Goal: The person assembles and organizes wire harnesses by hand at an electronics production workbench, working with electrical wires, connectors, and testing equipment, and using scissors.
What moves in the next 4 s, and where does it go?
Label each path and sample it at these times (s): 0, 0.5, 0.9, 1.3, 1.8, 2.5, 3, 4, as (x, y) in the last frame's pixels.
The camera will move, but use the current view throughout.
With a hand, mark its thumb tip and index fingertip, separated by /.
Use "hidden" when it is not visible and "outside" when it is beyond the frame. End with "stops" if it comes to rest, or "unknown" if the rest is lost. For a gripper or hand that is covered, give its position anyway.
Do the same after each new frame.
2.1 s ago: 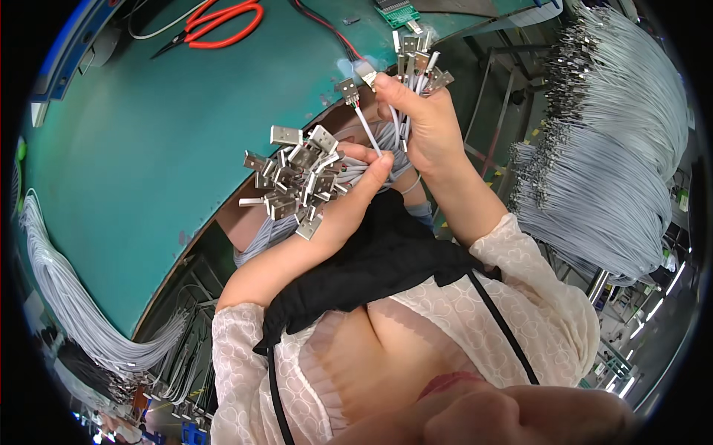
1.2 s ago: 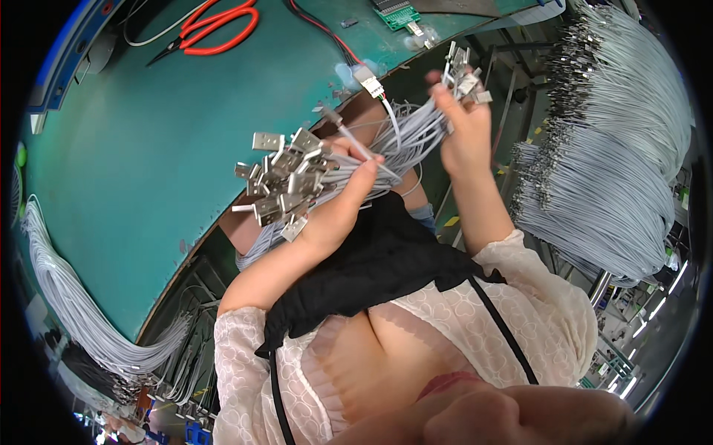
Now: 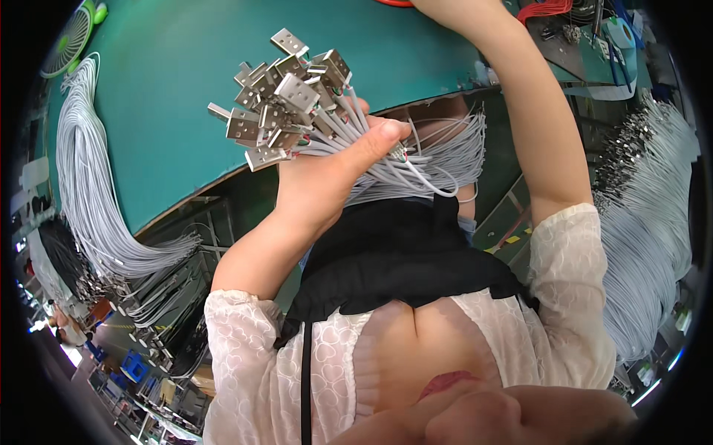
red-handled scissors: (396, 2) (487, 179) (468, 199) (470, 200) (470, 200) (462, 220) (420, 42) (413, 32)
bundle of grey USB cables: (329, 128) (317, 123) (329, 123) (331, 122) (328, 121) (328, 122) (334, 121) (430, 136)
left hand: (392, 127)/(368, 107) (387, 117)/(373, 119) (399, 118)/(386, 121) (399, 119)/(385, 119) (397, 117)/(384, 115) (392, 119)/(380, 114) (395, 121)/(387, 118) (469, 146)/(465, 137)
right hand: outside (530, 165)/(494, 220) (498, 180)/(484, 245) (499, 180)/(480, 242) (497, 176)/(485, 240) (454, 243)/(469, 206) (443, 71)/(442, 59) (496, 100)/(484, 111)

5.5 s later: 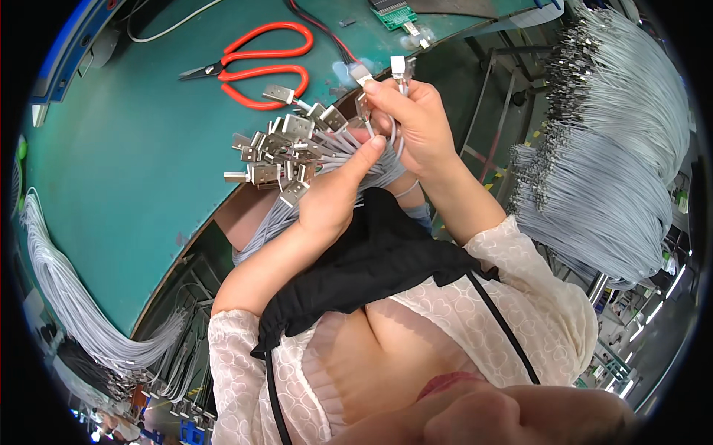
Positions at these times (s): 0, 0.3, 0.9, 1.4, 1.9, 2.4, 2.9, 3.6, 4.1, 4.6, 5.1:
bundle of grey USB cables: (329, 159) (326, 159) (322, 190) (328, 173) (334, 175) (325, 162) (326, 164) (328, 161) (326, 161) (330, 165) (333, 172)
left hand: (376, 143)/(371, 133) (364, 140)/(363, 128) (370, 178)/(364, 175) (377, 163)/(370, 152) (375, 164)/(368, 149) (362, 142)/(351, 132) (368, 151)/(363, 145) (366, 143)/(364, 141) (364, 141)/(370, 138) (367, 155)/(358, 140) (378, 164)/(372, 152)
right hand: (376, 84)/(369, 104) (365, 108)/(361, 120) (355, 91)/(354, 108) (375, 87)/(375, 105) (378, 97)/(377, 119) (357, 93)/(357, 112) (381, 83)/(378, 106) (384, 90)/(378, 106) (376, 86)/(372, 101) (379, 95)/(375, 104) (361, 98)/(362, 108)

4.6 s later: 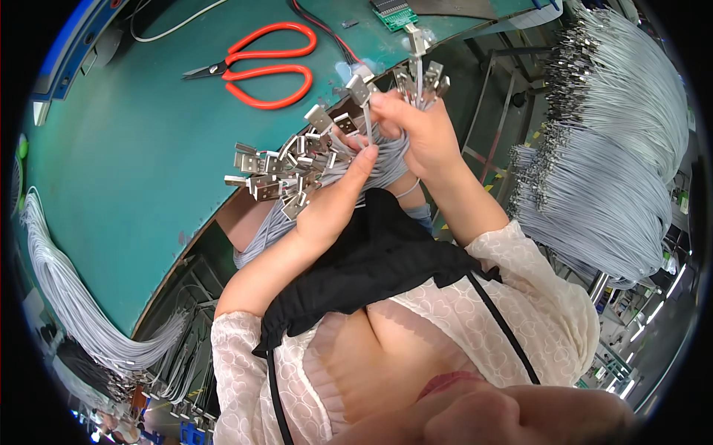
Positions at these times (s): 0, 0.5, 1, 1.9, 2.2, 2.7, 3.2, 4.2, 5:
bundle of grey USB cables: (332, 166) (336, 172) (336, 165) (333, 154) (336, 153) (337, 148) (332, 166) (334, 156) (332, 157)
left hand: (369, 156)/(360, 142) (380, 165)/(374, 153) (375, 150)/(369, 145) (378, 139)/(366, 127) (383, 152)/(374, 133) (374, 128)/(366, 115) (368, 154)/(355, 145) (373, 142)/(367, 133) (371, 140)/(371, 131)
right hand: (381, 97)/(377, 106) (363, 100)/(364, 110) (384, 98)/(386, 104) (377, 88)/(379, 93) (378, 99)/(378, 105) (367, 93)/(366, 94) (381, 89)/(380, 90) (367, 97)/(368, 97) (380, 89)/(387, 99)

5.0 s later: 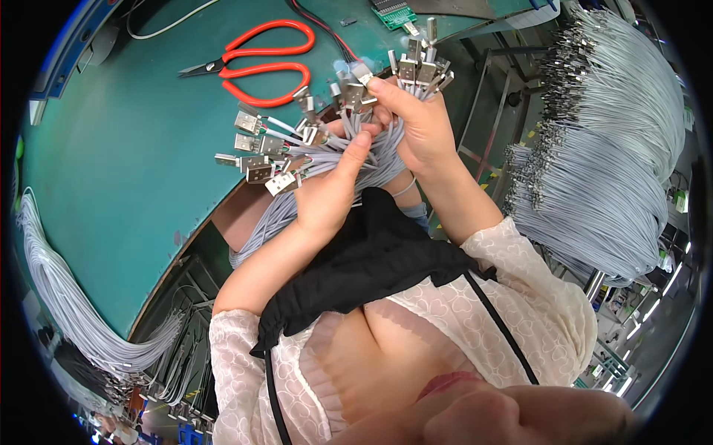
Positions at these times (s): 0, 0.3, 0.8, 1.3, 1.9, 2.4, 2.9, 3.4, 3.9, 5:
bundle of grey USB cables: (329, 154) (328, 146) (323, 168) (328, 159) (332, 154) (341, 136) (344, 149) (343, 159) (334, 158) (338, 168)
left hand: (368, 136)/(368, 127) (362, 140)/(360, 124) (351, 155)/(341, 145) (360, 150)/(347, 135) (374, 149)/(358, 135) (385, 129)/(368, 121) (381, 142)/(375, 143) (383, 150)/(388, 148) (366, 148)/(357, 142) (375, 159)/(357, 148)
right hand: (377, 85)/(384, 95) (366, 99)/(364, 98) (369, 137)/(375, 128) (390, 85)/(389, 87) (380, 105)/(379, 100) (369, 91)/(367, 77) (388, 86)/(385, 78) (364, 111)/(363, 111) (379, 87)/(373, 85) (383, 103)/(382, 106)

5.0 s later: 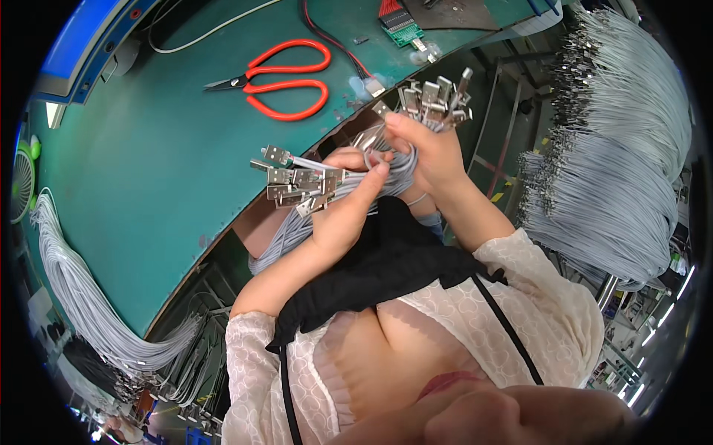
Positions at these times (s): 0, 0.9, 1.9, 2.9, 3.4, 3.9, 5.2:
bundle of grey USB cables: (351, 178) (352, 166) (361, 176) (351, 168) (354, 161) (355, 174) (367, 172)
left hand: (385, 169)/(368, 160) (380, 154)/(365, 150) (409, 166)/(393, 161) (381, 156)/(364, 151) (383, 157)/(370, 143) (379, 168)/(374, 164) (382, 175)/(377, 172)
right hand: (391, 117)/(391, 119) (390, 103)/(389, 98) (396, 109)/(399, 107) (386, 104)/(390, 97) (392, 119)/(397, 116) (374, 110)/(370, 110) (394, 109)/(398, 112)

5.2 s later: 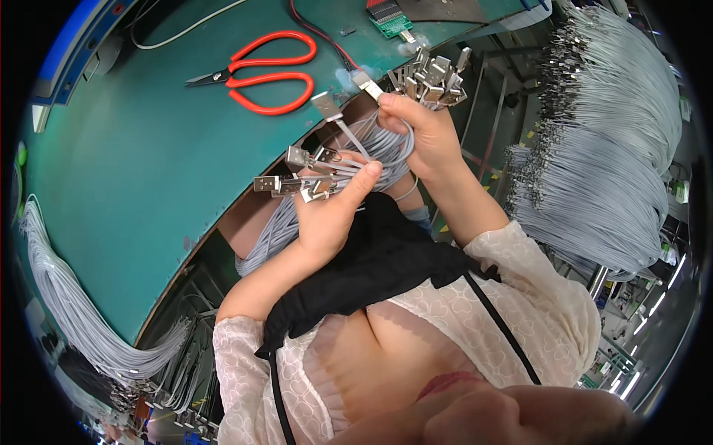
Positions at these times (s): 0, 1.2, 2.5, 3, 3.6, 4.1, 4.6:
bundle of grey USB cables: (356, 165) (360, 156) (374, 146) stops
left hand: (373, 168)/(367, 165) (382, 154)/(364, 150) (386, 162)/(376, 146) (372, 155)/(363, 146) (376, 157)/(359, 153) (373, 164)/(355, 159) (392, 175)/(377, 169)
right hand: (385, 100)/(389, 103) (374, 90)/(376, 92) (375, 106)/(373, 97) (381, 97)/(386, 94) (382, 107)/(387, 102) (384, 98)/(387, 97) (378, 111)/(381, 107)

